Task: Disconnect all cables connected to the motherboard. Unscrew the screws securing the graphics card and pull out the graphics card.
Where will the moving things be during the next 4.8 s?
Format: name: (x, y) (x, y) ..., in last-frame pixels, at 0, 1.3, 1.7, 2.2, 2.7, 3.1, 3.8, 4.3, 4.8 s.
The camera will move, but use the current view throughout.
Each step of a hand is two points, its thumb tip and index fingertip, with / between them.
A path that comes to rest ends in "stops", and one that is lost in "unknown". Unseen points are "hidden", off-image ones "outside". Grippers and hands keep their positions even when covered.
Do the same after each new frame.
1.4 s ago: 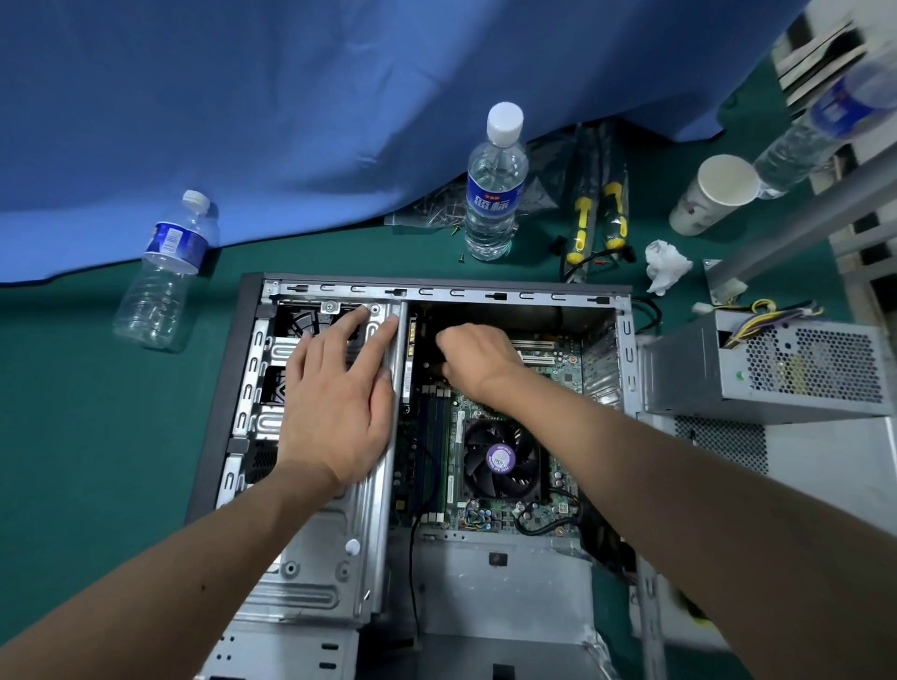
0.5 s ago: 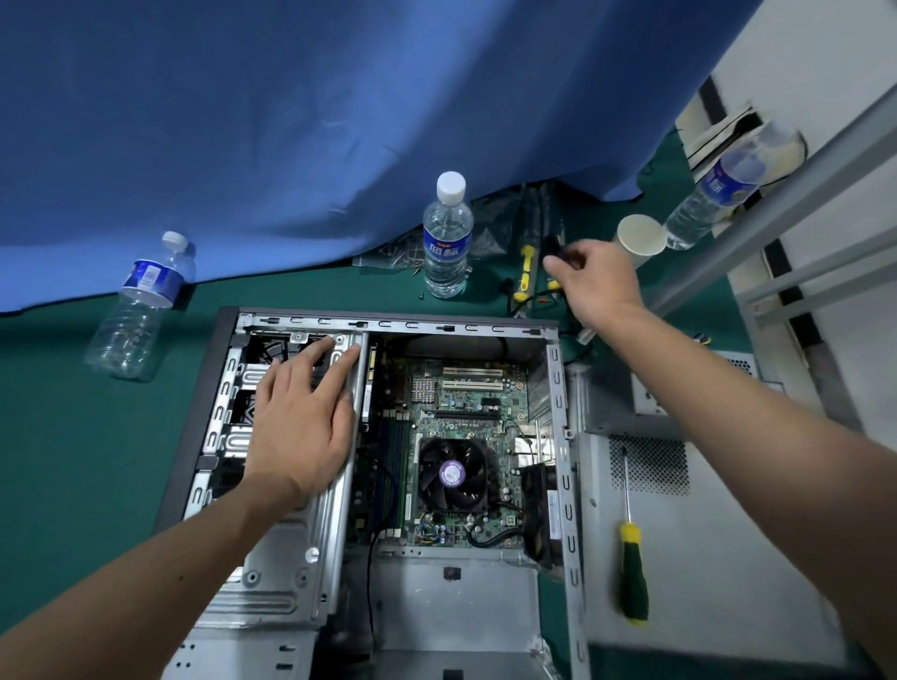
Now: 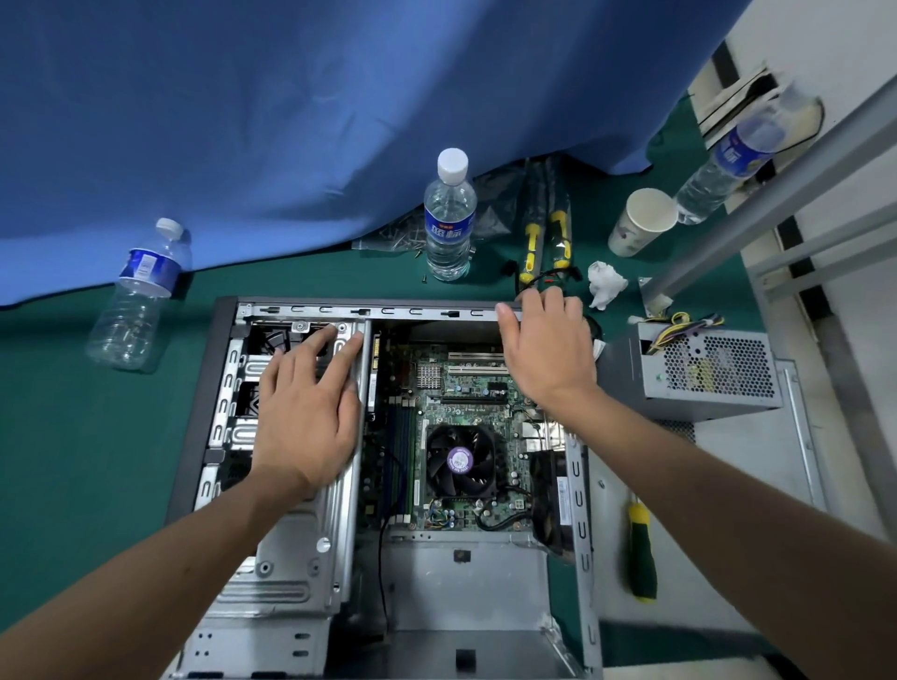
black sleeved fan cable: (500, 524) hidden hidden hidden hidden (492, 539) (487, 548) hidden hidden
left hand: (348, 381)/(351, 338) (498, 497)/(506, 491) (505, 495)/(500, 502) (499, 494)/(501, 504) (525, 504)/(516, 505) (445, 521)/(448, 509) (428, 521)/(416, 500) (503, 532)/(493, 503) (526, 522)/(515, 520)
right hand: (506, 303)/(525, 301) (510, 302)/(517, 303) (511, 301)/(518, 300) (509, 302)/(519, 301) (510, 302)/(519, 301) (509, 302)/(520, 300) (512, 300)/(519, 297) (639, 489)/(648, 473) (637, 544)/(646, 539)

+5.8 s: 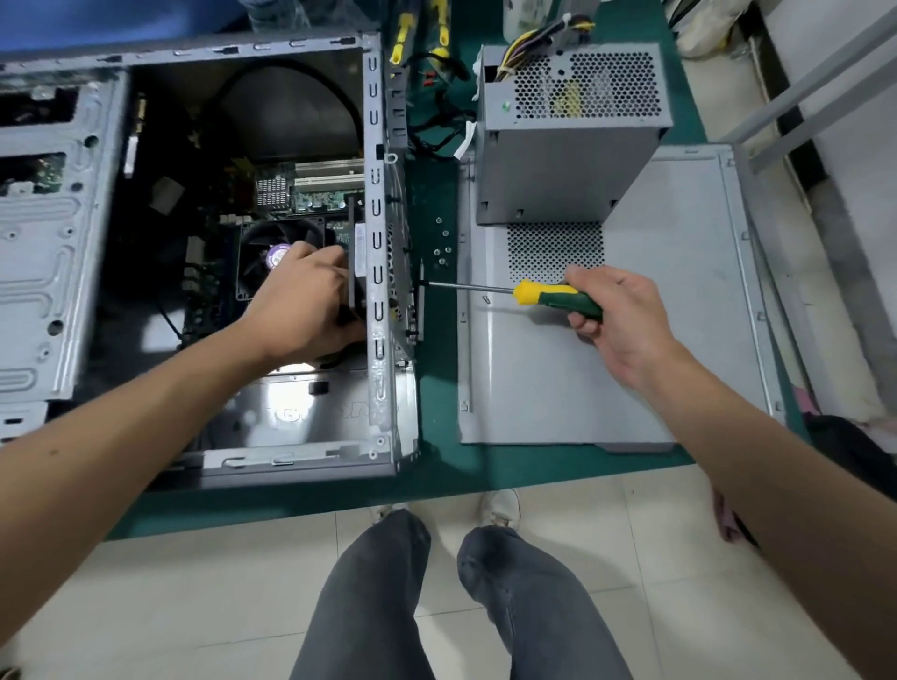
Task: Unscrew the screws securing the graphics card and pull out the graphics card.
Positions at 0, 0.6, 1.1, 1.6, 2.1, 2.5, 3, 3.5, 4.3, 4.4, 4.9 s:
right hand: (563, 269)/(568, 289) (554, 276)/(558, 296) (554, 278)/(562, 299) (548, 282)/(556, 297) (552, 268)/(556, 303) (555, 268)/(560, 284) (564, 253)/(570, 293) (569, 262)/(572, 276) (570, 255)/(571, 267) (573, 274)/(576, 250) (568, 280)/(574, 255)

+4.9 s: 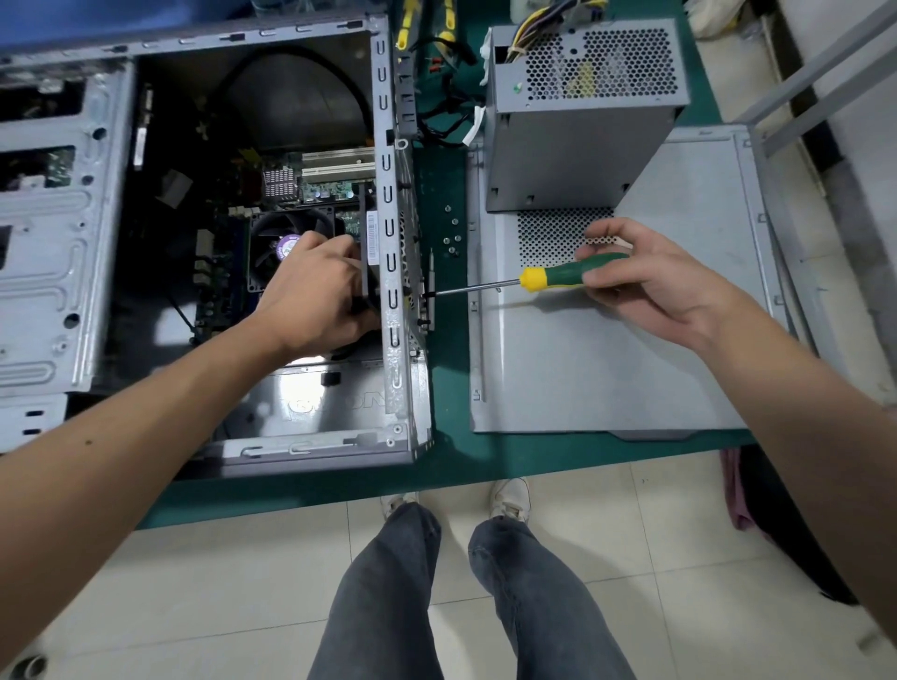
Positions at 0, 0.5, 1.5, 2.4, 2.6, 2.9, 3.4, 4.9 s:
green and yellow screwdriver: (534, 279) (532, 276) (533, 277) (535, 280) (534, 285) (535, 283) (535, 284) (593, 287)
small dark screw: hidden hidden hidden hidden hidden (429, 293) (430, 293) (492, 294)
right hand: (581, 266)/(586, 241) (578, 245)/(582, 244) (581, 250)/(594, 249) (587, 271)/(586, 240) (583, 241)/(575, 261) (585, 248)/(578, 252) (577, 255)/(570, 262) (641, 282)/(636, 269)

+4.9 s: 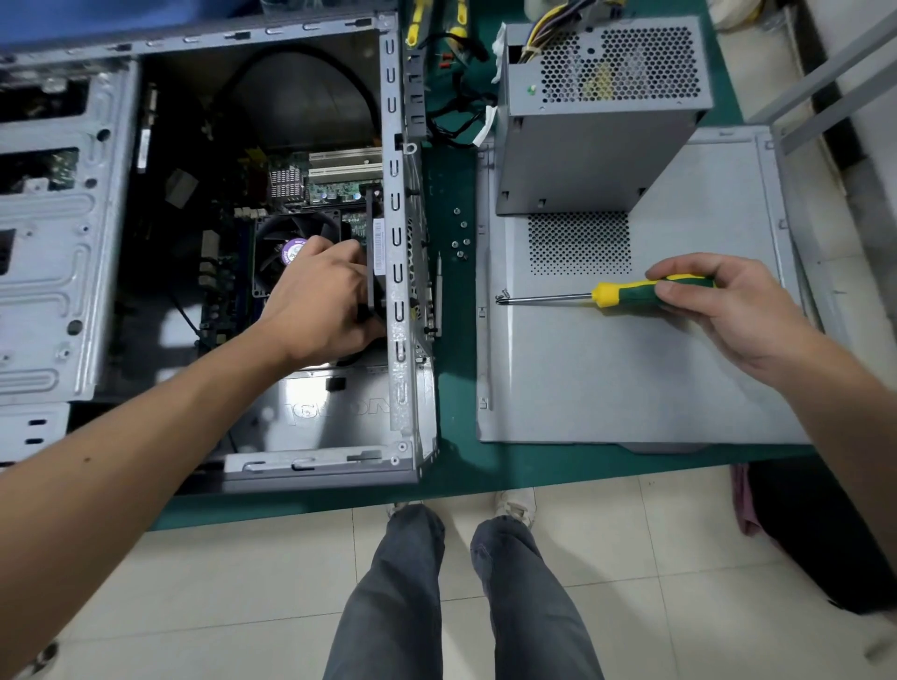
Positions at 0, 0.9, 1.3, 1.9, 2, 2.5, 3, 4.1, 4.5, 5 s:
green and yellow screwdriver: (605, 294) (607, 280) (613, 251) (619, 239) (594, 247) (522, 190) (533, 272) (547, 341) stops
small dark screw: (500, 300) (491, 270) (487, 231) (495, 226) (498, 230) (489, 239) hidden hidden hidden hidden
left hand: (388, 321)/(362, 317) (357, 278)/(353, 267) (507, 232)/(494, 193) (509, 219)/(499, 223) (513, 224)/(503, 228) (513, 225)/(481, 254) (318, 210)/(332, 175) (397, 314)/(373, 305) stops
right hand: (655, 290)/(650, 277) (662, 277)/(655, 265) (675, 254)/(660, 242) (654, 292)/(629, 263) (623, 317)/(591, 277) (492, 233)/(504, 247) (522, 297)/(531, 318) (571, 349)/(550, 328) stops

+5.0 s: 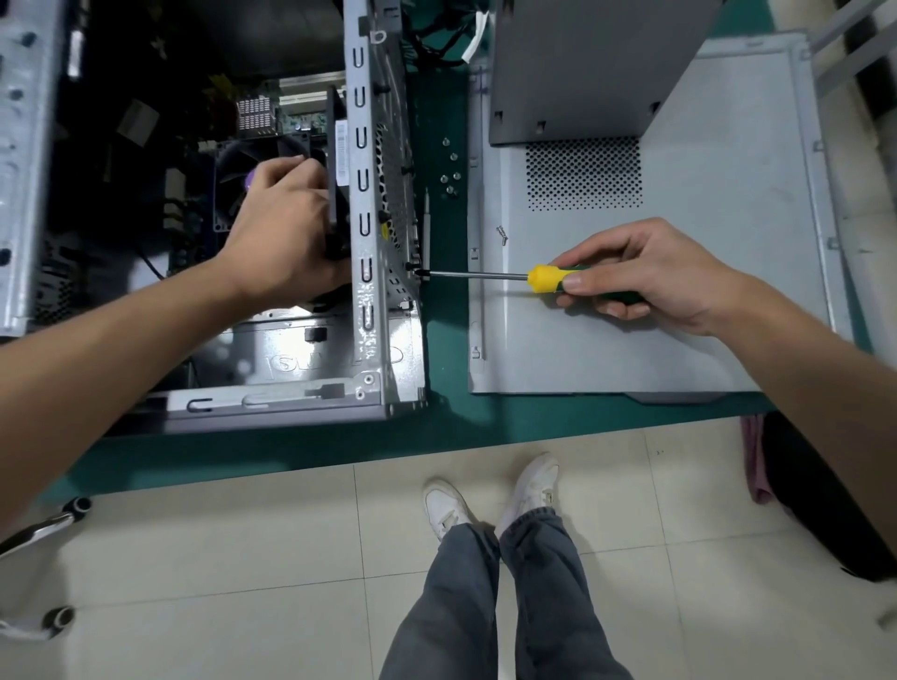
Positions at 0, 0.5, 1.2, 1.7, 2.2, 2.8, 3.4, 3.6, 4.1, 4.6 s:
green and yellow screwdriver: (544, 279) (546, 280) (545, 255) (544, 267) (543, 261) (544, 261) (543, 243) (546, 257) (545, 251) (545, 245)
right hand: (571, 285)/(552, 271) (571, 291)/(553, 273) (588, 213)/(599, 228) (606, 227)/(604, 254) (606, 218)/(593, 243) (605, 218)/(599, 240) (609, 227)/(620, 199) (597, 210)/(602, 246) (609, 220)/(604, 219) (611, 227)/(610, 183)

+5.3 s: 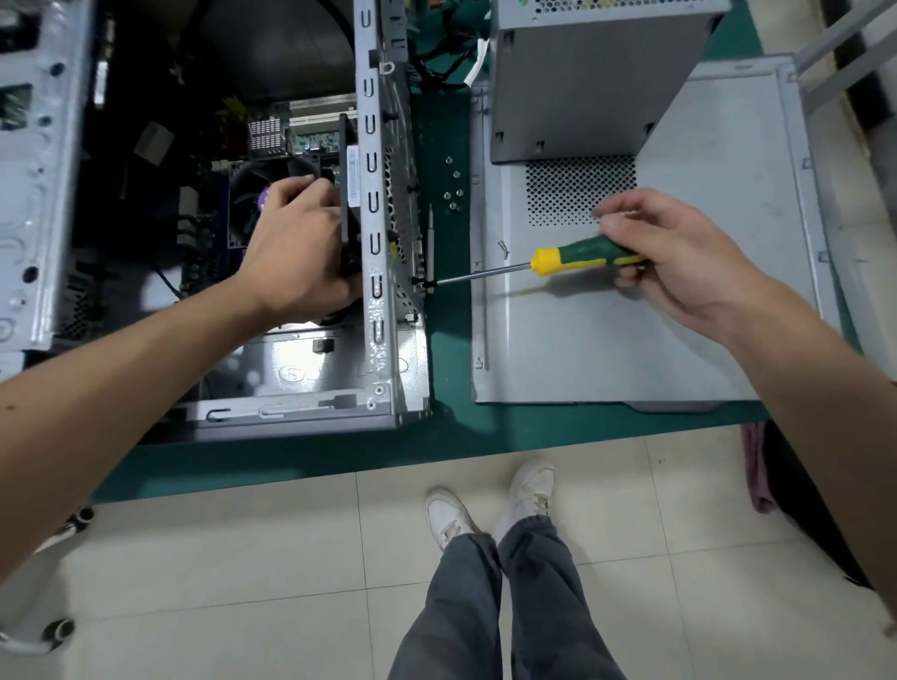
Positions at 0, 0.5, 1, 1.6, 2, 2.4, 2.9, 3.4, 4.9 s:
green and yellow screwdriver: (545, 261) (546, 261) (546, 264) (546, 271) (547, 288) (568, 254) (460, 260) (466, 245) (355, 36)
left hand: (379, 265)/(362, 264) (373, 262)/(348, 261) (379, 263)/(356, 260) (381, 265)/(356, 262) (378, 264)/(355, 263) (380, 264)/(362, 262) (378, 265)/(361, 262) (381, 268)/(358, 258) (391, 294)/(374, 271)
right hand: (602, 232)/(600, 216) (601, 233)/(598, 210) (606, 222)/(595, 223) (592, 267)/(593, 231) (583, 276)/(587, 254) (598, 277)/(577, 273) (426, 290)/(438, 301) (456, 266)/(459, 280) (353, 52)/(381, 47)

